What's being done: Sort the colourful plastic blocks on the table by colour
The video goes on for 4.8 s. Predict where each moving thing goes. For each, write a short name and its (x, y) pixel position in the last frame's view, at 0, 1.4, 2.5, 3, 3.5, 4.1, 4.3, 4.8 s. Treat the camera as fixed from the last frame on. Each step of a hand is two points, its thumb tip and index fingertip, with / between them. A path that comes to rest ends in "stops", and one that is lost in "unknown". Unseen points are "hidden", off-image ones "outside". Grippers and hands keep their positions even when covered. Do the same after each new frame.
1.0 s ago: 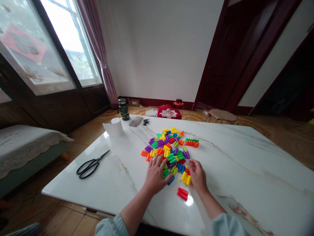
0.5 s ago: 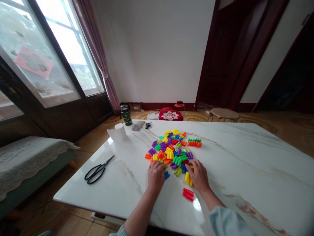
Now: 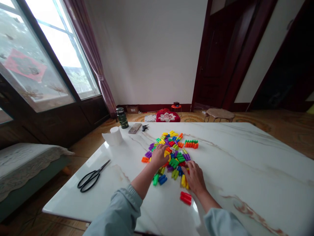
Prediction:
orange plastic block: hidden (179, 168) (186, 163) stops
orange plastic block: hidden (158, 158) (158, 158) (158, 158) (158, 159) (158, 154) (163, 155) (161, 162)
left hand: (167, 156)/(169, 147) (181, 171)/(180, 168) (174, 174)/(177, 174) (174, 174)/(177, 174) (160, 163)/(160, 155) (160, 155)/(157, 152) (160, 155)/(164, 154) (164, 161)/(164, 155)
right hand: (182, 166)/(184, 166) (181, 170)/(179, 165) (189, 165)/(188, 167) stops

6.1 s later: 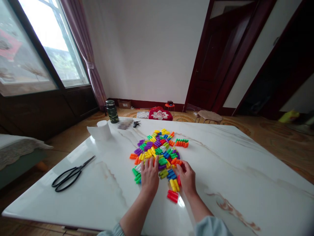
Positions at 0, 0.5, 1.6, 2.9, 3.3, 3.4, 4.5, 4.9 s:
white plastic block: hidden hidden hidden (189, 151) (181, 147) stops
white plastic block: hidden hidden hidden (162, 148) (162, 148) (162, 148) (162, 149) (172, 144)
left hand: (152, 169)/(158, 156) (153, 169)/(159, 158) (140, 173)/(140, 162) (165, 178)/(168, 171) (164, 179)/(168, 170) (164, 179)/(168, 170) (164, 181)/(162, 161) (164, 182)/(163, 161)
right hand: (179, 164)/(179, 162) (181, 165)/(182, 159) (178, 163)/(178, 162) (189, 150)/(192, 151) (183, 146)/(183, 147) (182, 146)/(183, 146) (163, 148)/(166, 145) (171, 146)/(173, 142)

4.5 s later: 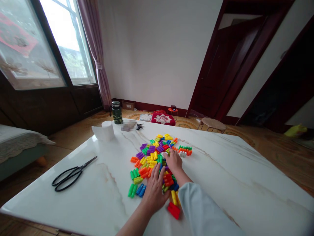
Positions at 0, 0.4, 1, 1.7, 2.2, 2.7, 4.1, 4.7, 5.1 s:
white plastic block: (165, 155) (175, 151) (190, 164) (188, 156) (188, 156) (189, 155) hidden (188, 155) (188, 155)
white plastic block: hidden hidden (172, 159) (172, 159) (172, 159) (172, 159) (175, 155) (171, 174) (186, 177)
left hand: (165, 190)/(165, 168) (166, 190)/(166, 168) (168, 188)/(171, 171) (169, 186)/(168, 167) (168, 185)/(168, 167) (169, 185)/(168, 167) (170, 182)/(167, 166) (163, 174)/(164, 175) (158, 170)/(160, 169)
right hand: (166, 154)/(168, 151) (174, 152)/(177, 148) (193, 166)/(191, 161) (192, 159)/(193, 155) (192, 157)/(190, 154) (194, 158)/(192, 152) (177, 154)/(177, 151) (169, 177)/(170, 173) (184, 177)/(185, 175)

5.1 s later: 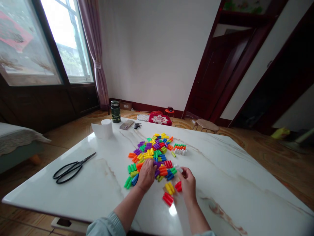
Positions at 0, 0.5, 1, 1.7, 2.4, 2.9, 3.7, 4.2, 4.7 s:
white plastic block: (180, 170) (191, 170) (190, 170) (192, 152) (187, 151) stops
blue plastic block: (135, 180) (135, 180) (135, 180) (135, 180) (135, 180) (135, 180) (137, 181) (161, 207) (164, 213)
red plastic block: (168, 199) (168, 199) (168, 199) (168, 199) (168, 199) (165, 182) stops
left hand: (155, 164)/(157, 164) (163, 172)/(161, 159) (163, 171)/(162, 159) (163, 171)/(162, 159) (163, 170)/(162, 159) (158, 168)/(162, 163) (138, 181)/(138, 174) (153, 160)/(155, 155) (171, 228)/(168, 208)
right hand: (178, 170)/(179, 169) (190, 170)/(189, 166) (190, 172)/(190, 169) (195, 153)/(192, 151) (186, 165)/(186, 161) (163, 181)/(166, 167) (164, 179)/(164, 169) stops

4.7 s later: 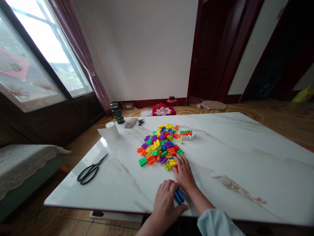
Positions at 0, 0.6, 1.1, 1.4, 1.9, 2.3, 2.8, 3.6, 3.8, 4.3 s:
orange plastic block: hidden hidden hidden hidden hidden (163, 165) (163, 165) (165, 156) (166, 168) (166, 168)
purple plastic block: hidden hidden (165, 162) (165, 162) (165, 162) hidden hidden (172, 158) stops
left hand: (187, 208)/(182, 192) (161, 152)/(161, 143) (162, 159)/(161, 153) (155, 156)/(158, 150) (155, 154)/(156, 151) (162, 158)/(164, 157) (163, 160)/(165, 156) (159, 157)/(160, 150) (156, 153)/(159, 144) (158, 153)/(161, 144)
right hand: (175, 166)/(173, 157) (175, 166)/(173, 157) (177, 167)/(173, 159) (178, 166)/(174, 160) (171, 162)/(171, 152) (165, 168)/(164, 158) (167, 168)/(165, 160) (172, 160)/(173, 154) stops

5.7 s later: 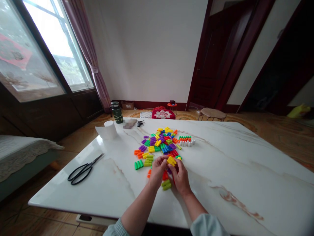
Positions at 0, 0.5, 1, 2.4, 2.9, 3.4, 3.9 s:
yellow plastic block: (172, 161) (174, 162) (187, 147) (182, 145) stops
yellow plastic block: hidden hidden (185, 164) (185, 164) (185, 164) (185, 163) (192, 159)
left hand: (168, 158)/(169, 159) (167, 173)/(165, 158) (165, 171)/(165, 158) stops
right hand: (171, 165)/(172, 160) (172, 166)/(175, 164) (189, 147)/(188, 148) (182, 147)/(186, 143) (185, 146)/(183, 144) (183, 165)/(184, 158) (190, 161)/(190, 160)

